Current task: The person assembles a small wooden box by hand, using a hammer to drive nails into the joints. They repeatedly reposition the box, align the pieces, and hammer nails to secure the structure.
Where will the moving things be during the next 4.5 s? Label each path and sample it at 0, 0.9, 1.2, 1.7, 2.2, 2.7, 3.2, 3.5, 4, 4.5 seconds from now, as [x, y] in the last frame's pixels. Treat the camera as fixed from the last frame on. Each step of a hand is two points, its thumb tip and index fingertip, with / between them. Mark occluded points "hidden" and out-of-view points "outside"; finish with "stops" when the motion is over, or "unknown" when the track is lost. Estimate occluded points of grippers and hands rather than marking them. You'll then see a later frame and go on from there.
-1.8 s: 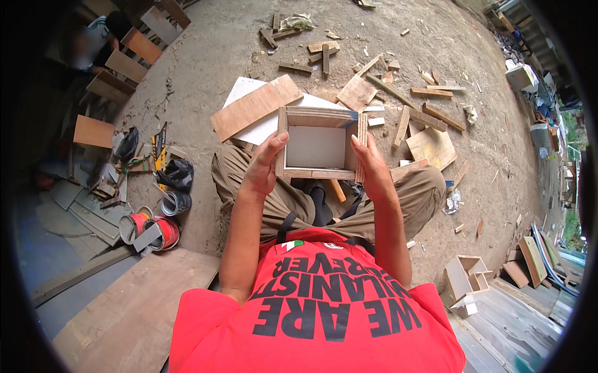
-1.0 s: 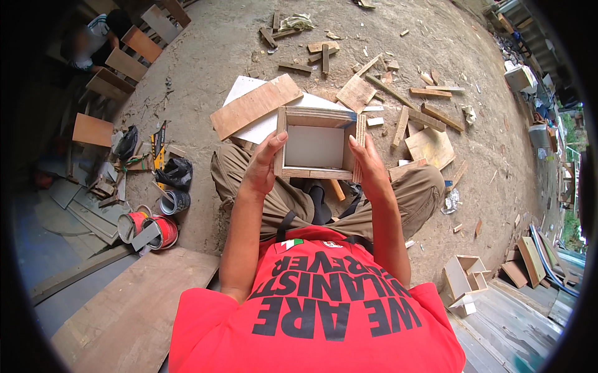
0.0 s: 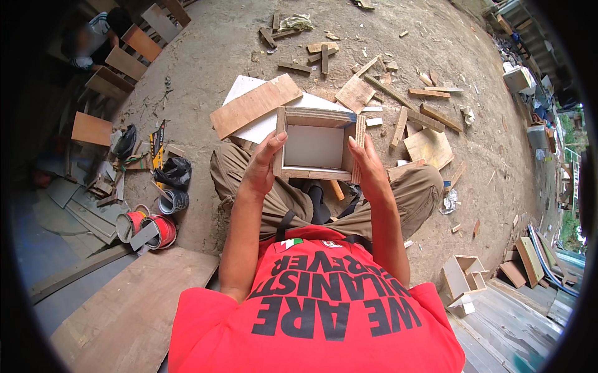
small open wooden box: [319, 144] [320, 154] [317, 154] [317, 139] [320, 141] [320, 161] [320, 164] [320, 164] [328, 159] [334, 127]
left hand: [280, 137]/[295, 131] [296, 157]/[293, 129] [289, 163]/[295, 134] [292, 163]/[283, 128] [295, 167]/[278, 123] [281, 134]/[292, 136] [285, 138]/[292, 138] [286, 138]/[293, 138] [311, 172]/[286, 120] [314, 141]/[289, 105]
right hand: [354, 138]/[355, 128] [344, 158]/[357, 128] [341, 161]/[354, 124] [337, 171]/[371, 121] [339, 174]/[373, 120] [345, 154]/[346, 144] [342, 159]/[346, 143] [342, 159]/[347, 144] [350, 175]/[363, 125] [350, 141]/[354, 134]

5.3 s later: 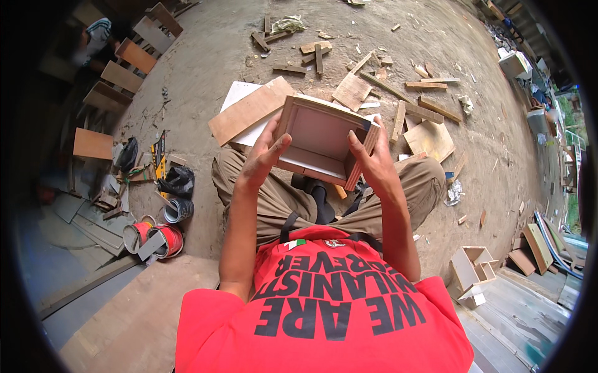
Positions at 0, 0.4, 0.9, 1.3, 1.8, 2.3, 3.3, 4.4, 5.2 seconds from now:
small open wooden box: [323, 140] [314, 114] [309, 126] [313, 132] [344, 106] [334, 107] [334, 107] [323, 117] [334, 120]
claw hammer with wooden handle: [340, 190] [340, 190] [340, 190] [340, 190] [340, 190] [340, 190] [317, 157] [358, 123] [434, 124]
left hand: [286, 132]/[287, 113] [258, 128]/[294, 120] [270, 135]/[294, 134] [251, 134]/[272, 134] [298, 160]/[302, 166] [320, 162]/[321, 168] [268, 131]/[270, 133] [298, 114]/[292, 113] [337, 112]/[325, 98]
right hand: [351, 137]/[378, 117] [400, 125]/[378, 101] [358, 128]/[355, 123] [340, 130]/[335, 133] [352, 116]/[349, 122] [337, 131]/[332, 143] [317, 155]/[328, 163] [349, 151]/[347, 158] [420, 129]/[421, 136]

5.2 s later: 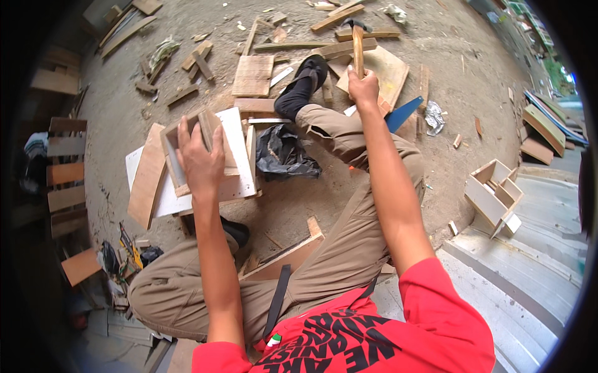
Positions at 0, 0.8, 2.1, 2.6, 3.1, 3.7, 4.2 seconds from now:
small open wooden box: [198, 151] [196, 153] [212, 156] [213, 156] [211, 162] [230, 159] [226, 169]
claw hammer with wooden handle: [358, 54] [361, 96] stops
short rectangular plywood piece: [254, 105] [250, 107] [201, 154] [204, 151] [205, 155] [249, 117] [266, 117]
left hand: [211, 130]/[192, 122] [177, 142]/[159, 141] [172, 138]/[176, 130] [180, 137]/[180, 130] [186, 142]/[184, 134] [199, 164]/[196, 177] [195, 146]/[193, 135]
right hand: [345, 70]/[353, 77] [260, 114]/[259, 99] [204, 170]/[224, 146] [202, 170]/[216, 143] [206, 172]/[216, 140] [272, 118]/[265, 121] [287, 113]/[266, 120]

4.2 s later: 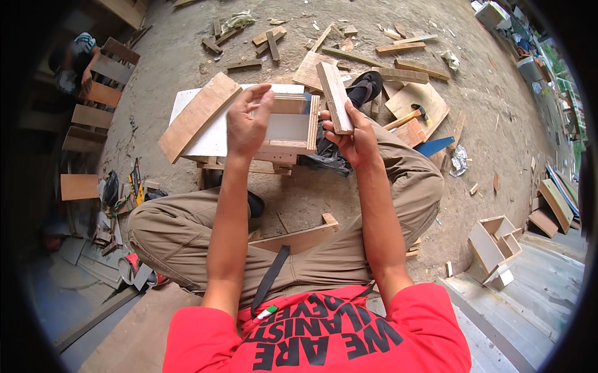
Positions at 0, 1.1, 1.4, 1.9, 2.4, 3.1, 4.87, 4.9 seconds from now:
small open wooden box: [287, 125] [280, 123] [264, 104] [252, 121] [258, 120] [262, 125] [241, 113] [240, 111]
short rectangular plywood piece: [335, 97] [358, 85] [337, 83] [296, 98] [281, 112] [315, 101] [335, 100] [331, 100]
left hand: [271, 92]/[269, 86] [323, 153]/[305, 137] [265, 107]/[261, 112] [211, 92]/[236, 94] [220, 96]/[240, 88] [225, 93]/[238, 91] [223, 125]/[227, 118] [221, 124]/[226, 115]
right hand: [352, 102]/[331, 102] [357, 103]/[348, 103] [334, 109]/[333, 103] [300, 131]/[317, 109] [286, 134]/[306, 116] [324, 113]/[313, 124] [328, 118]/[340, 111] [325, 119]/[337, 112]

